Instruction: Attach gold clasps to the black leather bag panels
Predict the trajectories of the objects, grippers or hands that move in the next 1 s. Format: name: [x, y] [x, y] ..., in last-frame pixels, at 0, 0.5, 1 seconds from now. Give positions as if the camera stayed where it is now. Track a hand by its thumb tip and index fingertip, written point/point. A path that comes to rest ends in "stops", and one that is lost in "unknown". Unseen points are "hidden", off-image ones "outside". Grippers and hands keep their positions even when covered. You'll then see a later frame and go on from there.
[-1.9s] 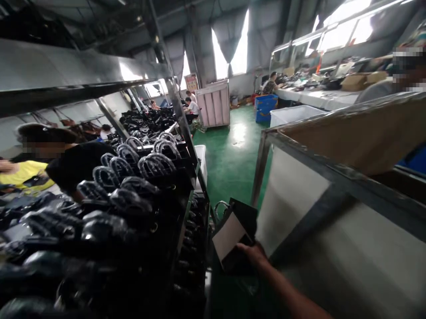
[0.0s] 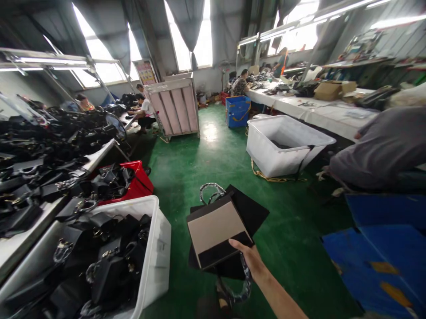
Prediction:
stack of black leather bag panels with handles: [223, 232] [238, 164] [250, 130]
right hand: [231, 240]/[233, 236] [251, 168]/[250, 171] unknown

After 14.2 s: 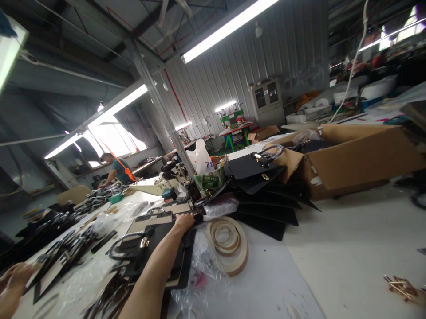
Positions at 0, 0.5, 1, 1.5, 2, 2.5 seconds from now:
dark brown zip pouch: [198, 215] [195, 211] [243, 263] outside outside outside
left hand: [195, 220]/[191, 216] [199, 211]/[197, 209] unknown

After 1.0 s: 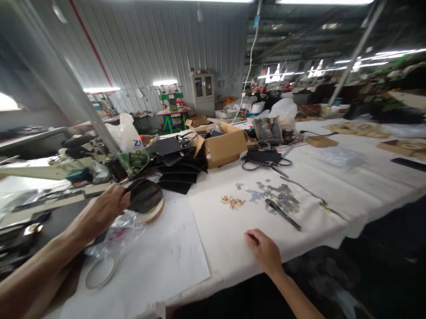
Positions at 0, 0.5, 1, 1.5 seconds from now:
dark brown zip pouch: [154, 212] [216, 249] [215, 249] [203, 251]
right hand: [245, 237]/[245, 240] [236, 239]/[225, 240] [234, 248]/[227, 233] [221, 256]/[217, 236]

